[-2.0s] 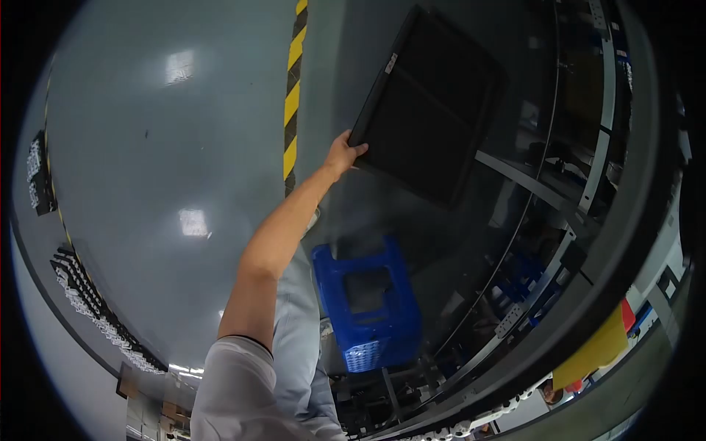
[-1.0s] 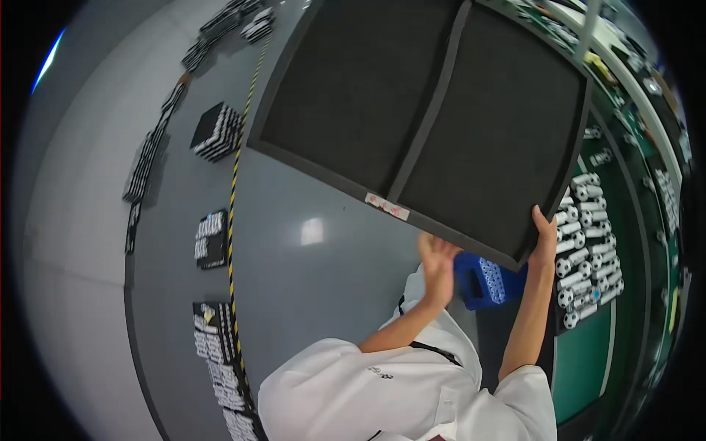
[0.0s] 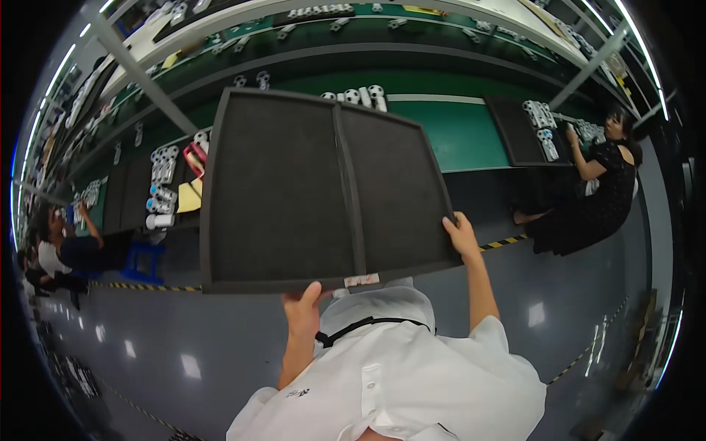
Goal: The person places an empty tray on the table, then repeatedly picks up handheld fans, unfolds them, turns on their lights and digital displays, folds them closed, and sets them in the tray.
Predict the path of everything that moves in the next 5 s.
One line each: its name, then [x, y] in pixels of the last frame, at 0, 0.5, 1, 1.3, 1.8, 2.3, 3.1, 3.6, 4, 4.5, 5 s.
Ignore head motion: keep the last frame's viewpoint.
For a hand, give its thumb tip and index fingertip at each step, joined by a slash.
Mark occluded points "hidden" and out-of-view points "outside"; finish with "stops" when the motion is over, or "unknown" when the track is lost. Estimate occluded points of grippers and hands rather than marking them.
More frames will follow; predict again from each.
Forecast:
empty black foam tray: [331, 187] [478, 150] [449, 131] stops
soccer-ball handheld fan: [264, 80] [264, 80] [264, 80] [264, 80] [264, 80] [264, 80] [264, 80] [320, 67] [345, 76] [334, 68] [324, 69]
soccer-ball handheld fan: [239, 82] [239, 82] [239, 82] [239, 82] [239, 82] [239, 82] [239, 82] [239, 82] [273, 81] [309, 83] [275, 93]
left hand: [317, 286]/[308, 268] [459, 196]/[460, 196] [393, 210]/[391, 212] [325, 227]/[325, 227] [234, 183]/[232, 184] [249, 180]/[248, 182] [247, 182]/[245, 182] [243, 115]/[243, 116] [310, 81]/[301, 79] [314, 80]/[302, 81] [272, 90]/[283, 89]
right hand: [445, 219]/[447, 216] [550, 179]/[556, 176] [504, 149]/[507, 140] [432, 172]/[429, 168] [384, 127]/[391, 132] [381, 125]/[391, 131] [399, 134]/[400, 132] [317, 79]/[329, 66] [335, 83]/[344, 76] [333, 85]/[345, 78] [329, 89]/[340, 82]

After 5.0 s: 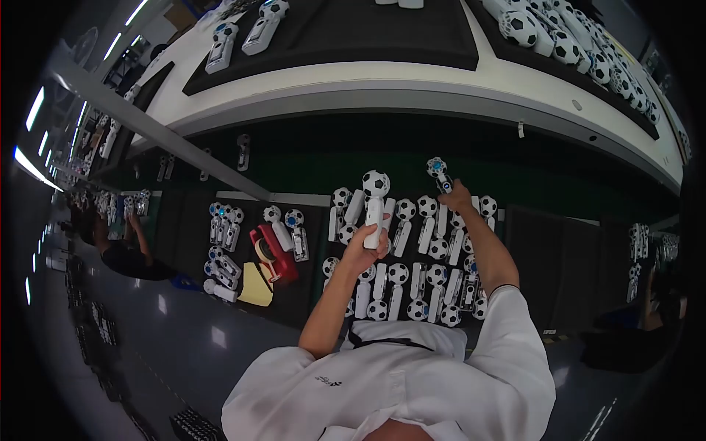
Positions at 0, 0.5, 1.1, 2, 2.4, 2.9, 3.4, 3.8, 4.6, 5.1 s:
soccer-ball handheld fan: [441, 176] [485, 178] [474, 222] [470, 227] [469, 226] [541, 268] [551, 252] [480, 171] [503, 206] [503, 206]
soccer-ball handheld fan: [374, 207] [404, 223] [422, 219] [436, 224] [436, 228] [337, 279] [308, 271] [407, 162] [455, 203] [455, 203]
soccer-ball handheld fan: [489, 212] [489, 212] [489, 212] [489, 212] [489, 212] [489, 212] [489, 212] [489, 212] [497, 232] [545, 229]
soccer-ball handheld fan: [473, 231] [473, 231] [473, 231] [473, 231] [473, 231] [473, 231] [473, 231] [473, 231] [475, 235] [498, 211]
left hand: [373, 223]/[388, 216] [392, 240]/[400, 229] [421, 217]/[415, 187] [434, 224]/[423, 188] [433, 223]/[425, 191] [357, 264]/[347, 264] [351, 267]/[341, 259] [410, 145]/[402, 142] [472, 221]/[482, 217] [490, 220]/[489, 205]
right hand: [441, 200]/[454, 187] [460, 199]/[466, 185] [475, 208]/[473, 184] [471, 217]/[471, 191] [471, 216]/[473, 189] [567, 254]/[573, 248] [578, 235]/[576, 225] [475, 153]/[479, 156] [499, 245]/[502, 247] [546, 246]/[538, 233]

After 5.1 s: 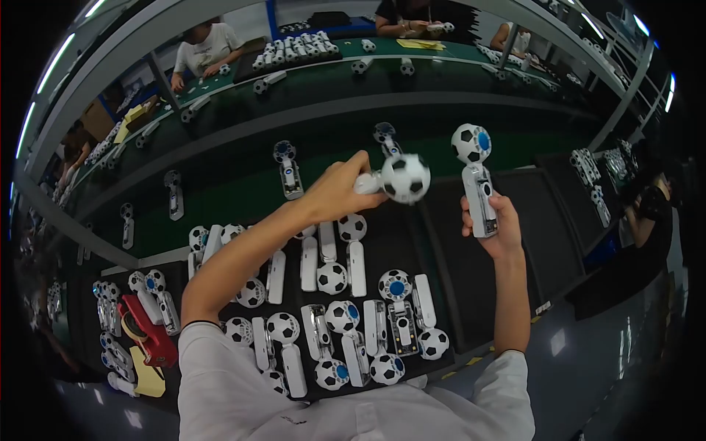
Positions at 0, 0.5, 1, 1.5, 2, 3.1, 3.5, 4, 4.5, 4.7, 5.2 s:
soccer-ball handheld fan: [477, 180] [340, 82] [313, 110] [304, 117] hidden [316, 115] [326, 110] [321, 112] [328, 111] [329, 115] [334, 112]
soccer-ball handheld fan: [388, 180] [198, 157] [202, 152] [212, 150] [212, 145] [202, 151] [208, 151] [220, 149] [228, 151] stops
left hand: [381, 197]/[371, 177] [222, 149]/[268, 145] [267, 175]/[255, 136] [272, 182]/[256, 132] [268, 185]/[257, 133] [263, 189]/[243, 132] [268, 193]/[248, 134] [266, 188]/[251, 134] [266, 185]/[253, 134] [266, 186]/[253, 134] [259, 183]/[245, 132]
right hand: [490, 198]/[468, 187] [365, 107]/[342, 90] [334, 146]/[323, 116] [322, 156]/[317, 115] unknown

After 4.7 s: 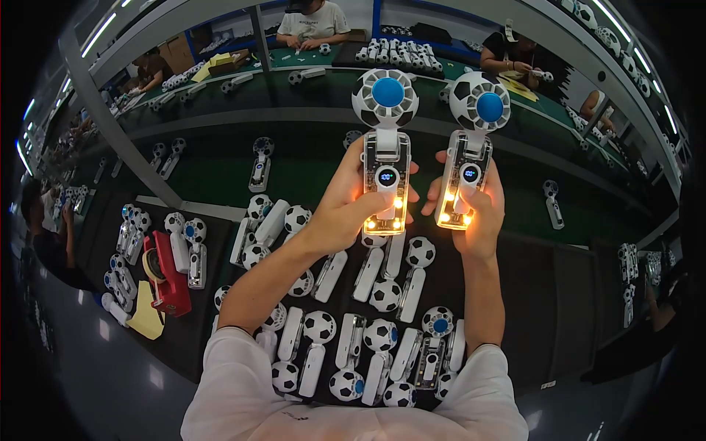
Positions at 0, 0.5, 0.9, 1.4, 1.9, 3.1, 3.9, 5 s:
soccer-ball handheld fan: [471, 152] [476, 150] [474, 149] [509, 202] [626, 273] [434, 188] [517, 225] [517, 225]
soccer-ball handheld fan: [386, 152] [379, 147] [379, 146] [370, 166] [210, 225] [317, 161] [455, 210] [455, 210]
soccer-ball handheld fan: [353, 140] [353, 140] [353, 140] [353, 140] [353, 140] [353, 140] [482, 178] [565, 203]
soccer-ball handheld fan: [260, 163] [260, 163] [260, 163] [260, 163] [260, 163] [260, 163] [378, 173] [519, 208]
left hand: [392, 196]/[389, 137] [388, 191]/[382, 132] [388, 188]/[387, 137] [332, 135]/[394, 138] [261, 188]/[239, 174] [326, 142]/[321, 141] [377, 185]/[353, 167] [395, 195]/[373, 118]
right hand: [467, 186]/[459, 146] [468, 184]/[463, 147] [464, 184]/[462, 144] [498, 192]/[474, 137] [644, 278]/[647, 254] [401, 160]/[415, 149] [454, 177]/[463, 176] [490, 198]/[494, 136]

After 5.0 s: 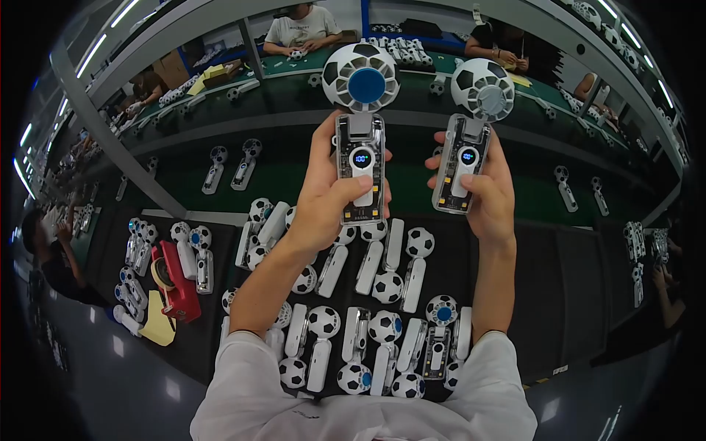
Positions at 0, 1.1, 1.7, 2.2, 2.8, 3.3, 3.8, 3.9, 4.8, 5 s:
soccer-ball handheld fan: [471, 136] [448, 139] [449, 143] [624, 248] [630, 267] [508, 202] [409, 170] [392, 174] [399, 174] [404, 176]
soccer-ball handheld fan: [361, 132] [348, 139] [361, 148] [181, 213] [223, 293] [120, 340] [256, 201] [282, 190] [281, 159] [286, 165]
left hand: [367, 179]/[344, 113] [374, 178]/[349, 119] [376, 177]/[360, 126] [281, 152]/[268, 139] [243, 312]/[218, 280] [75, 320]/[78, 304] [318, 180]/[312, 175] [335, 178]/[329, 177] [299, 139]/[279, 138] [298, 142]/[285, 143]
right hand: [466, 174]/[468, 114] [454, 173]/[456, 121] [451, 171]/[455, 121] [641, 223]/[644, 206] [655, 282]/[657, 262] [494, 181]/[504, 175] [400, 153]/[404, 150] [380, 159]/[400, 136] [395, 150]/[412, 145] [403, 152]/[413, 153]

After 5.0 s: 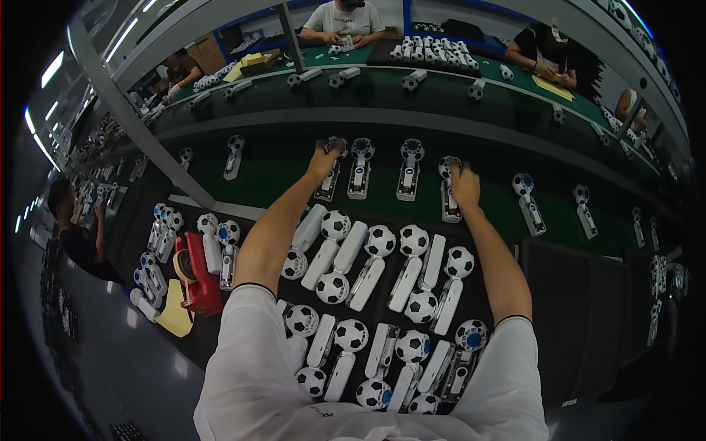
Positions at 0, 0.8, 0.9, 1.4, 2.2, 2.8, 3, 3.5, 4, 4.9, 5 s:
soccer-ball handheld fan: [450, 189] [475, 185] stops
soccer-ball handheld fan: [329, 168] [358, 173] stops
soccer-ball handheld fan: [360, 168] [385, 167] [394, 167] [424, 166] [421, 176] [418, 177] stops
soccer-ball handheld fan: [409, 169] [435, 173] [441, 172] [512, 180] [516, 184] [512, 191] [508, 190] [503, 192] [503, 190] [503, 185] [498, 184]
left hand: [341, 141]/[327, 140] [394, 188]/[373, 170] [400, 186]/[384, 172] [432, 200]/[415, 155] [424, 215]/[406, 153] [421, 218]/[405, 154] [421, 219]/[404, 156] [419, 221]/[402, 151] [419, 217]/[404, 152] [422, 237]/[402, 151] [421, 239]/[401, 151]
right hand: [451, 163]/[460, 164] [426, 187]/[447, 171] [432, 189]/[442, 178] [499, 209]/[502, 157] [504, 218]/[508, 153] [502, 230]/[505, 157] [498, 231]/[499, 160] [497, 228]/[492, 163] [498, 229]/[496, 157] [495, 240]/[497, 153] [491, 240]/[493, 154]

